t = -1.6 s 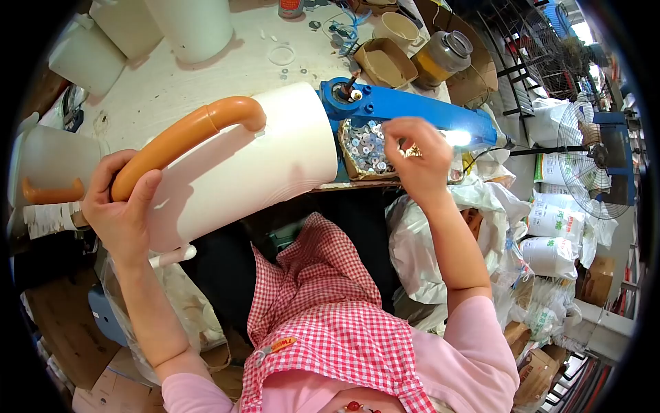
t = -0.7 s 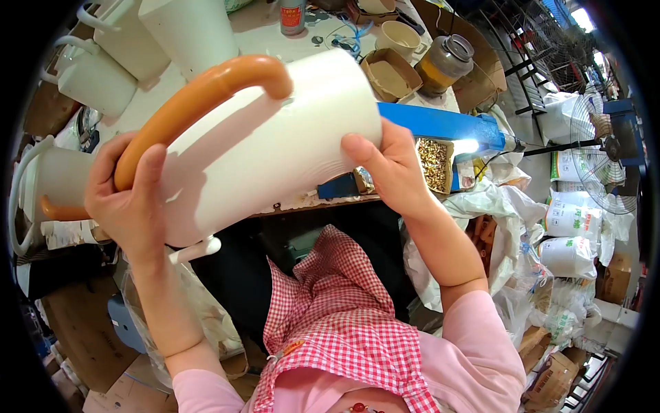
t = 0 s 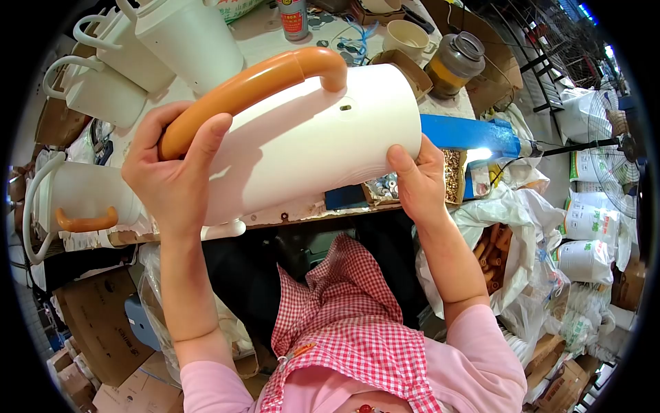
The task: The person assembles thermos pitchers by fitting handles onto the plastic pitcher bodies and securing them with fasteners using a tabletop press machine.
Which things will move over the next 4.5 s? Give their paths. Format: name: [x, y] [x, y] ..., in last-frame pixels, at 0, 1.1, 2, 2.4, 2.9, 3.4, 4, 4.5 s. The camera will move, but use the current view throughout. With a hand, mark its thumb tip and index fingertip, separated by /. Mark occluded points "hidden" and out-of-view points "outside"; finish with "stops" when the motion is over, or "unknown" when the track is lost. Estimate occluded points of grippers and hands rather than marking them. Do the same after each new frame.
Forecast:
white pitcher with orange handle: [304, 142] [285, 145] [279, 152] [258, 138] [251, 256] [372, 279] [404, 294] [370, 285]
white round pitcher base cap: hidden hidden hidden hidden hidden hidden [508, 351] [464, 205]
left hand: [222, 113]/[194, 107] [362, 101]/[328, 98] [358, 105]/[317, 96] [306, 102]/[303, 78] [307, 350]/[318, 314] [439, 347]/[449, 318] [389, 343]/[385, 327] [340, 346]/[338, 328]

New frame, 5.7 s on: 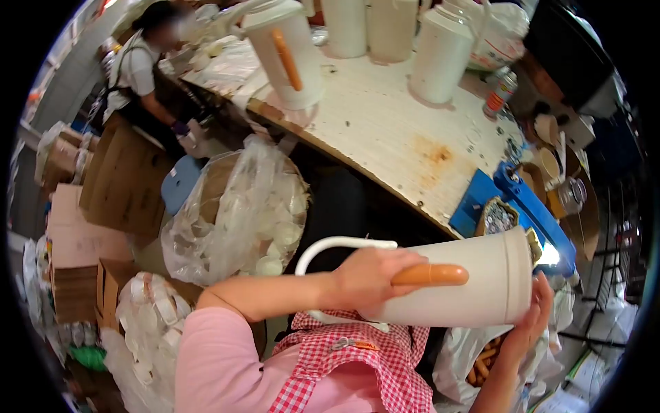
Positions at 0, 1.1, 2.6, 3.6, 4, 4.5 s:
white pitcher with orange handle: [449, 284] [344, 53] stops
white pitcher body with white carry loop: [441, 55] [445, 53] [381, 263] [400, 268] stops
white round pitcher base cap: [519, 276] [336, 100] stops
left hand: [412, 287]/[427, 260] outside [371, 216]/[369, 187] [386, 213]/[391, 196] [393, 211]/[394, 193] [399, 205]/[399, 192]
right hand: [537, 303]/[540, 279] [439, 275]/[436, 270] [529, 248]/[530, 251] [527, 255]/[529, 257] [527, 259]/[530, 264] [541, 195]/[538, 191]

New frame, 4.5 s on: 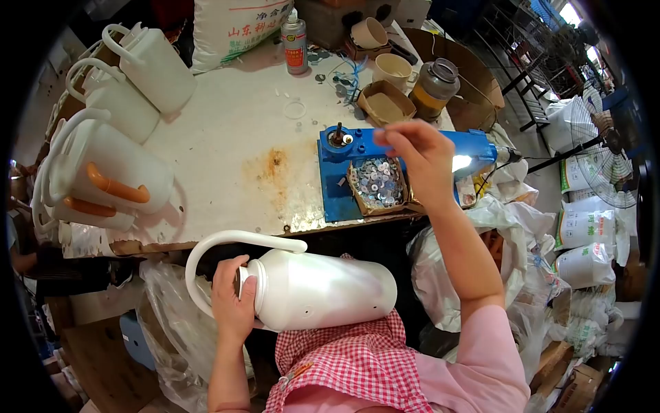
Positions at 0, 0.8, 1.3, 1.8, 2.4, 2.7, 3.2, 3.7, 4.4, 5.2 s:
white pitcher body with white carry loop: [320, 291] [313, 290] [319, 287] [315, 286] [311, 286] [245, 281] [315, 145] [376, 138] [381, 141] [399, 147]
small brass screw: [377, 140] [333, 130] [339, 122] [339, 122] [339, 122] [339, 122] hidden hidden hidden hidden
small silver washer: hidden hidden hidden [374, 157] [340, 117] [340, 125] hidden hidden hidden hidden
left hand: [252, 277]/[245, 261] [250, 277]/[243, 259] [254, 275]/[246, 256] [255, 273]/[247, 254] [246, 274]/[242, 260] [136, 320]/[148, 308] [181, 154]/[199, 158] [267, 127]/[277, 139] [269, 125]/[276, 132] [356, 117]/[347, 100]
right hand: [389, 135]/[384, 131] [336, 124]/[338, 117] [366, 181]/[366, 176] [380, 163]/[378, 159] [352, 128]/[352, 127] [363, 232]/[345, 235] [420, 127]/[409, 120] [467, 135]/[460, 124] [459, 135]/[453, 129] [480, 283]/[482, 274]

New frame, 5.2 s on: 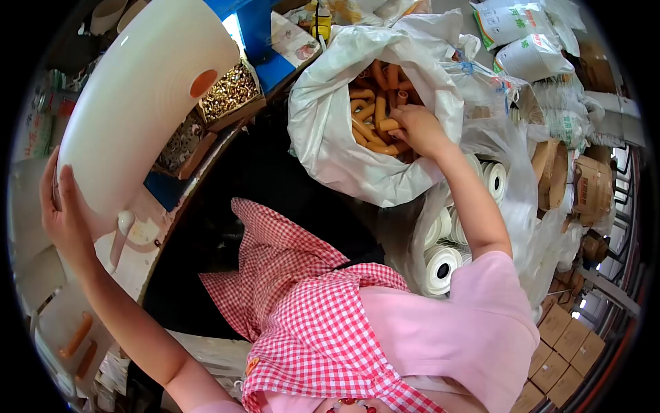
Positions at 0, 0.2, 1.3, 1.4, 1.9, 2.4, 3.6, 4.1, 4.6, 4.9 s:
white pitcher body with white carry loop: [139, 103] [140, 105] [87, 146] [88, 149] [83, 168] [91, 205] [81, 206] [80, 205] [78, 179] [100, 127]
orange curved plastic handle: [392, 124] [394, 118] [280, 230] [287, 231] [166, 219] [57, 183] [42, 179] [44, 176] [45, 134] [40, 108]
left hand: [63, 163]/[59, 150] [63, 165]/[60, 151] [67, 179]/[48, 171] [67, 179]/[50, 171] [68, 192]/[52, 178] [67, 196]/[55, 184] [72, 194]/[53, 183] [73, 193]/[54, 182] [61, 185]/[41, 168] [36, 140]/[37, 143]
right hand: [398, 131]/[394, 120] [390, 130]/[392, 116] [306, 235]/[289, 227] [306, 237]/[289, 228] [141, 217]/[138, 194] [42, 177]/[51, 171] [54, 197]/[53, 169] [55, 197]/[55, 165] outside [175, 10]/[175, 20]

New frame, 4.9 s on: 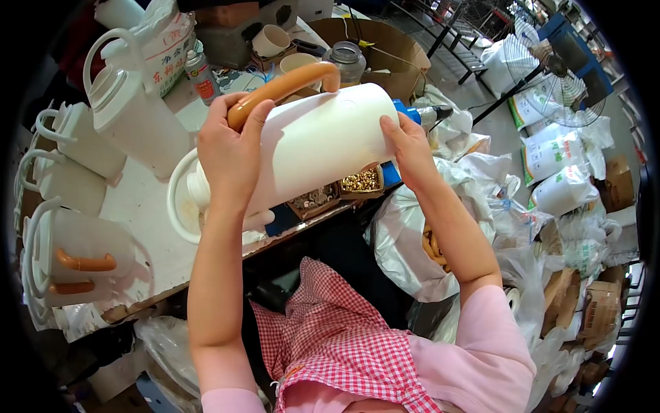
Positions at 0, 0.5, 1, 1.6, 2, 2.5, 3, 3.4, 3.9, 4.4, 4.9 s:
white pitcher body with white carry loop: [309, 145] [244, 187] [208, 268] [210, 271] [203, 278] [209, 275] [213, 272] [209, 270] [206, 270] [198, 264] [202, 189]
orange curved plastic handle: [284, 86] [172, 123] [140, 243] [163, 254] [164, 259] [164, 261] [164, 258] [161, 257] [159, 257] [139, 248] [150, 150]
small silver washer: hidden hidden hidden hidden hidden hidden hidden [251, 149] [228, 149] [230, 150] hidden
left hand: [269, 101]/[252, 100] [146, 154]/[142, 158] [127, 275]/[122, 270] [152, 278]/[138, 272] [155, 282]/[139, 275] [157, 287]/[140, 280] [152, 286]/[140, 279] [149, 285]/[137, 279] [149, 285]/[135, 279] [132, 281]/[122, 281] [136, 178]/[124, 177]
right hand: [386, 115]/[372, 115] [370, 171]/[369, 171] [353, 176]/[356, 174] [251, 141]/[249, 137] [232, 147]/[233, 142] [282, 179]/[284, 176] [299, 182]/[298, 178] [262, 151]/[258, 146] [243, 150]/[243, 148] [250, 204]/[242, 203] [268, 148]/[255, 139]

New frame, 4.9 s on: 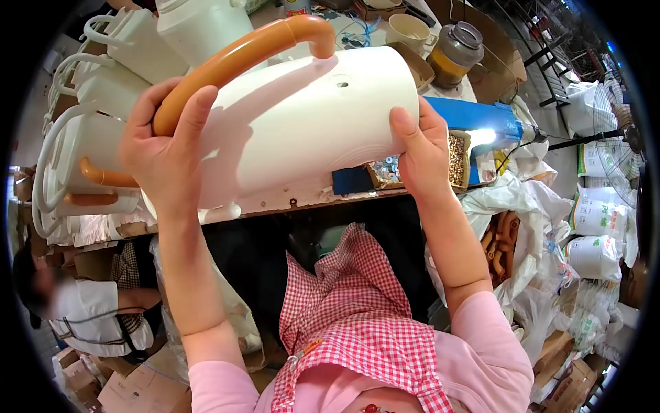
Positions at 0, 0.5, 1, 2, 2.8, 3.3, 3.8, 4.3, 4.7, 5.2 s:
white pitcher body with white carry loop: [299, 126] [310, 121] [313, 137] [339, 136] [347, 140] [347, 141] [346, 175] [336, 172] [334, 172] [346, 172]
orange curved plastic handle: [237, 57] [259, 58] [303, 44] [312, 57] [318, 57] [314, 57] [321, 64] [316, 62] [313, 61] hidden
left hand: [208, 88]/[188, 84] [225, 82]/[209, 78] [335, 55]/[306, 55] [345, 67]/[320, 74] [341, 64]/[316, 77] [339, 74]/[317, 77] [337, 72]/[306, 75] [334, 70]/[303, 77] [326, 72]/[307, 73] unknown
right hand: [397, 107]/[376, 89] [398, 102]/[379, 93] [396, 99]/[374, 95] [395, 100]/[374, 96] [397, 100]/[378, 103] [391, 105]/[376, 102] [381, 141]/[383, 119] [370, 133]/[374, 112] [370, 127]/[374, 112] [360, 132]/[361, 112]

